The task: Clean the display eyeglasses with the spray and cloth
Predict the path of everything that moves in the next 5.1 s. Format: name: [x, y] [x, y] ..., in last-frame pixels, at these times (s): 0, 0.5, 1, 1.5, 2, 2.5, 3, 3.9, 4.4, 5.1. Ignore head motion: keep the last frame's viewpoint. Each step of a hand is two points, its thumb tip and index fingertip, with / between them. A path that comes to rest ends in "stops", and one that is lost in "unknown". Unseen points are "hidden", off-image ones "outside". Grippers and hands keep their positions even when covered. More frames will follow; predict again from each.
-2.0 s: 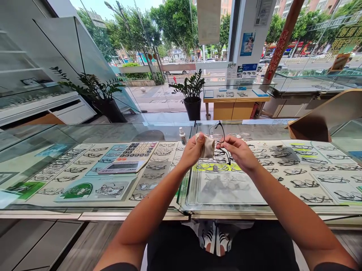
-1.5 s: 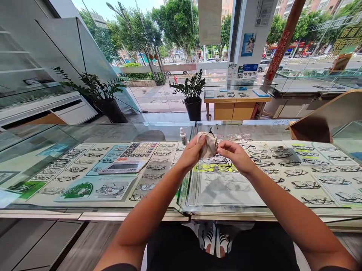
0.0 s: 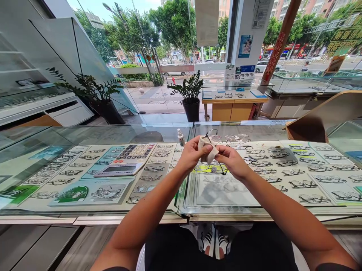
black half-rim eyeglasses: [214, 151] [215, 149] [213, 147] [219, 142] [215, 147] [215, 144] [216, 135] [214, 76] [221, 72] [221, 74]
beige cleaning cloth: [208, 151] [206, 148] [201, 144] [193, 141] [199, 148] [196, 146] [188, 142] [167, 97] [172, 95] [171, 97]
left hand: [213, 148]/[209, 146] [212, 149]/[210, 141] [200, 134]/[202, 137] [207, 141]/[201, 139] [215, 155]/[210, 131] [213, 152]/[204, 133] [208, 143]/[190, 125] [211, 99]/[174, 64] [209, 95]/[188, 68] [206, 96]/[185, 69]
right hand: [212, 155]/[215, 159] [215, 151]/[219, 156] [216, 150]/[217, 155] [225, 140]/[224, 145] [222, 147]/[223, 153] [232, 137]/[234, 140] [244, 128]/[242, 126] [245, 101]/[264, 62] [248, 98]/[264, 62] [248, 95]/[260, 66]

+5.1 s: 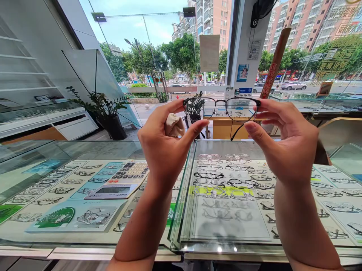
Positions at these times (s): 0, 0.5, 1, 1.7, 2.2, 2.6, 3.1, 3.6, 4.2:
right hand: [246, 125]/[255, 101] [247, 125]/[255, 101] [247, 124]/[254, 101] [247, 124]/[255, 100] [247, 124]/[256, 99] [247, 124]/[255, 99] [247, 123]/[255, 100] [244, 125]/[247, 104] [244, 125]/[260, 93]

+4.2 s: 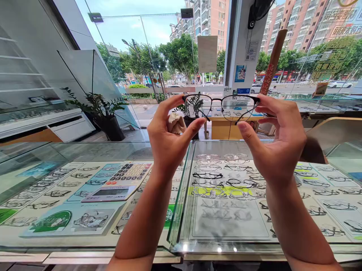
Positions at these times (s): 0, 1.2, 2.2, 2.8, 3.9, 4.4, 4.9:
black half-rim eyeglasses: [218, 105] [219, 111] [224, 113] [226, 115] [225, 115] [224, 115] [218, 103]
beige cleaning cloth: [176, 123] [179, 128] [182, 129] [185, 129] [183, 131] [184, 127] [197, 134]
left hand: [207, 121]/[190, 97] [211, 127]/[179, 101] [213, 127]/[185, 101] [219, 133]/[192, 105] [219, 134]/[186, 105] [218, 131]/[189, 105] [201, 112]/[201, 112]
right hand: [242, 126]/[256, 95] [265, 111]/[259, 102] [266, 107]/[260, 109] [267, 107]/[265, 108] [262, 109]/[259, 109] [264, 107]/[257, 110] [249, 119]/[243, 110]

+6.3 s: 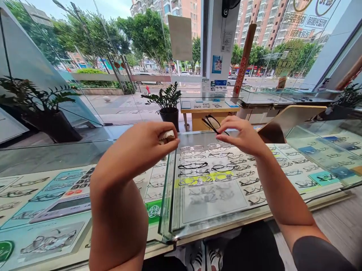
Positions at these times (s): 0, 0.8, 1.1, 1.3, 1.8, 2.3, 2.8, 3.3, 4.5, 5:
black half-rim eyeglasses: [214, 126] [219, 159] stops
beige cleaning cloth: [167, 136] [184, 143] [184, 144] [185, 145] [184, 151] [208, 160] [196, 160] [191, 158] [190, 161] [189, 162]
dark thin-frame eyeglasses with tag: hidden hidden hidden [217, 148] [217, 148] [213, 140] [198, 149] [200, 155] [201, 163] [201, 164]
left hand: [180, 142]/[171, 148] [188, 152]/[180, 155] [189, 151]/[179, 156] [188, 152]/[179, 157] [184, 158]/[178, 160] [213, 162]/[205, 170] [204, 157]/[202, 162] [199, 156]/[196, 162] [201, 163]/[197, 168] [201, 165]/[194, 169]
right hand: [215, 138]/[218, 137] [223, 163]/[222, 164] [224, 163]/[222, 165] [222, 160]/[223, 163] [223, 152]/[223, 158] [219, 144]/[214, 143] [206, 158]/[200, 152] [207, 161]/[198, 158] [207, 162]/[204, 166] [208, 163]/[206, 165]

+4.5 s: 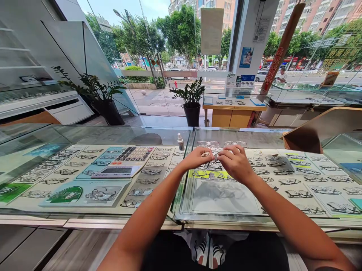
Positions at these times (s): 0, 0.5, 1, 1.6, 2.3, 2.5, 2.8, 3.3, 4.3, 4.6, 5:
beige cleaning cloth: [205, 154] [204, 154] [201, 148] [199, 145] [206, 151] [201, 148] [201, 148] [161, 143] [162, 154] stops
dark thin-frame eyeglasses with tag: [215, 158] [215, 159] [215, 149] [224, 140] [223, 149] [227, 149] [238, 140] [246, 137] [243, 144] [238, 145] [228, 149]
small white spray bottle: [180, 142] [180, 142] [180, 142] [180, 142] [180, 142] [180, 142] [180, 142] [180, 142] [192, 140] [195, 143] [199, 148]
left hand: [216, 158]/[211, 162] [215, 159]/[208, 162] [209, 148]/[203, 155] [209, 142]/[208, 147] [218, 151]/[214, 153] [212, 147]/[207, 152] [211, 144]/[208, 151] [170, 136]/[173, 136] [196, 134]/[196, 137] [194, 132]/[199, 144] [198, 136]/[203, 152]
right hand: [221, 158]/[218, 161] [222, 159]/[220, 161] [225, 155]/[223, 158] [232, 147]/[234, 148] [228, 151]/[225, 152] [233, 148]/[230, 147] [240, 143]/[239, 142] [249, 140]/[249, 140] [243, 144]/[241, 144] [238, 146]/[237, 146] [227, 150]/[226, 153]

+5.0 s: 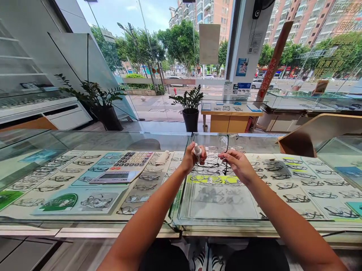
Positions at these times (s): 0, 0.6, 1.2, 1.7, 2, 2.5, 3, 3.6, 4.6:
beige cleaning cloth: [162, 158] [162, 158] [162, 158] [162, 158] [162, 158] [158, 157] [172, 140] [212, 159] [218, 163]
dark thin-frame eyeglasses with tag: [225, 154] [220, 159] [227, 153] [232, 150] [232, 150] [234, 150] [235, 149] [229, 152] [228, 152]
small white spray bottle: [197, 152] [202, 154] [198, 148] [181, 146] stops
left hand: [196, 141]/[201, 156] [209, 150]/[207, 156] [202, 146]/[200, 148] [185, 147]/[184, 146] [186, 146]/[181, 141] [170, 150]/[168, 148] [169, 127]/[172, 129] [215, 153]/[212, 149] [217, 156]/[216, 156]
right hand: [224, 155]/[224, 157] [218, 159]/[218, 161] [227, 152]/[226, 154] [231, 149]/[229, 150] [231, 149]/[230, 150] [232, 149]/[232, 150] [233, 148]/[232, 149] [230, 152]/[229, 155] [227, 153]/[227, 155]

